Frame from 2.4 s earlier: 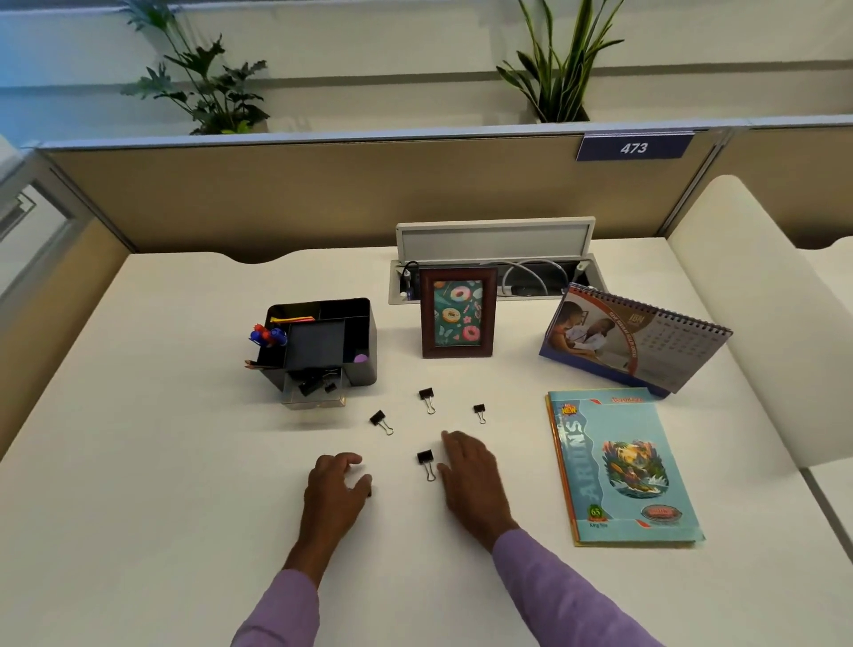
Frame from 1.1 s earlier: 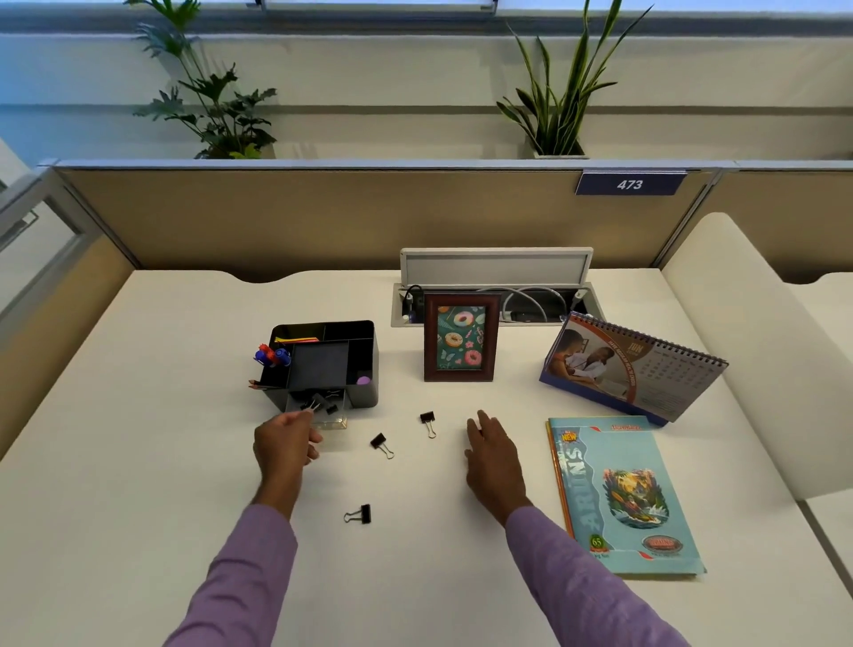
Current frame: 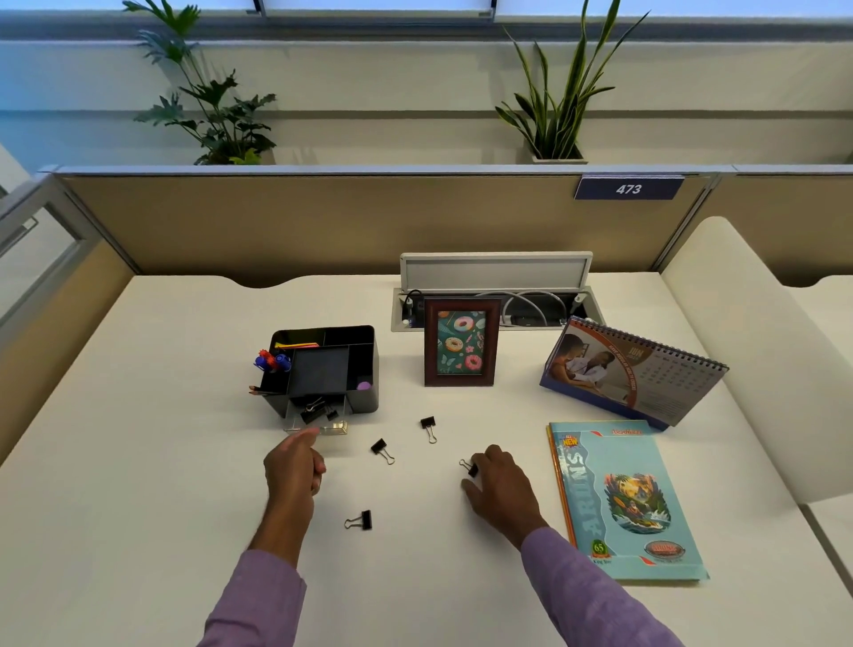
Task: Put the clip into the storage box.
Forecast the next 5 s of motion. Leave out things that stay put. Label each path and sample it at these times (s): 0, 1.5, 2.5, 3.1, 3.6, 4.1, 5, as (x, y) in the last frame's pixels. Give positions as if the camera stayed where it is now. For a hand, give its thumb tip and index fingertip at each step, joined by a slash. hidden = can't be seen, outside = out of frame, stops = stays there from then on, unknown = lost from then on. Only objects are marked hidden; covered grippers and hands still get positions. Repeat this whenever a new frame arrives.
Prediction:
black binder clip: (471, 468) (323, 406) hidden hidden hidden hidden hidden
black binder clip: (363, 520) (363, 520) (361, 522) (386, 473) (381, 460) (323, 408) hidden
black binder clip: (428, 426) (428, 426) (428, 426) (428, 426) (428, 426) (428, 440) (429, 466)
left hand: (313, 440)/(319, 433) (319, 407)/(318, 413) (317, 432)/(328, 419) (372, 461)/(372, 467) (362, 458)/(364, 464) (306, 411)/(306, 416) (322, 425)/(329, 415)
right hand: (466, 481)/(475, 470) (479, 495)/(510, 460) (367, 535)/(368, 512) (384, 482)/(386, 467) (385, 471)/(386, 448) (426, 459)/(427, 415) (454, 496)/(436, 470)

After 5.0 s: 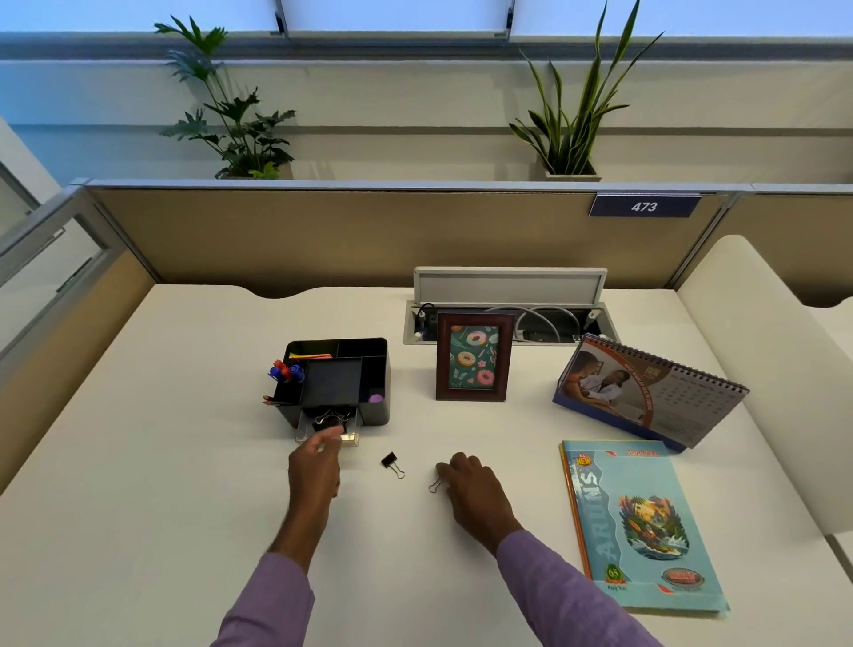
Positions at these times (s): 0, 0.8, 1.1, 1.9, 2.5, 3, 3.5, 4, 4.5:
black binder clip: (440, 482) (433, 487) (407, 478) (335, 419) hidden hidden hidden hidden hidden
black binder clip: (391, 463) (391, 463) (391, 463) (391, 463) (398, 479) (405, 492) (437, 511) (407, 474) (326, 425)
left hand: (334, 437)/(341, 428) (384, 475)/(386, 481) (389, 464)/(389, 482) (327, 413)/(324, 420) (308, 432)/(313, 417) (316, 439)/(323, 428) (356, 464)/(365, 457) (389, 464)/(389, 471) (312, 424)/(314, 428)
right hand: (465, 513)/(446, 486) (443, 500)/(437, 488) (415, 489)/(414, 474) (432, 508)/(432, 478) (412, 492)/(387, 453) (442, 528)/(419, 512) (451, 520)/(446, 517) (410, 483)/(410, 469) (398, 483)/(397, 438)

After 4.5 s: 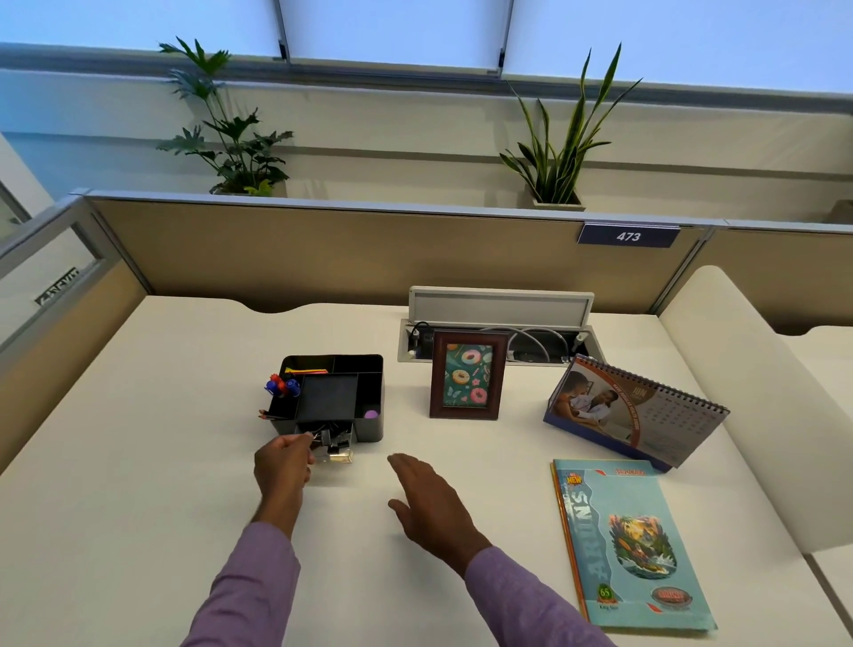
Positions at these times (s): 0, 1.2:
clear plastic organizer drawer: (327, 447) (326, 429)
left hand: (308, 438)/(309, 442) (326, 435)/(328, 430)
right hand: (393, 499)/(393, 454) (393, 472)/(371, 415)

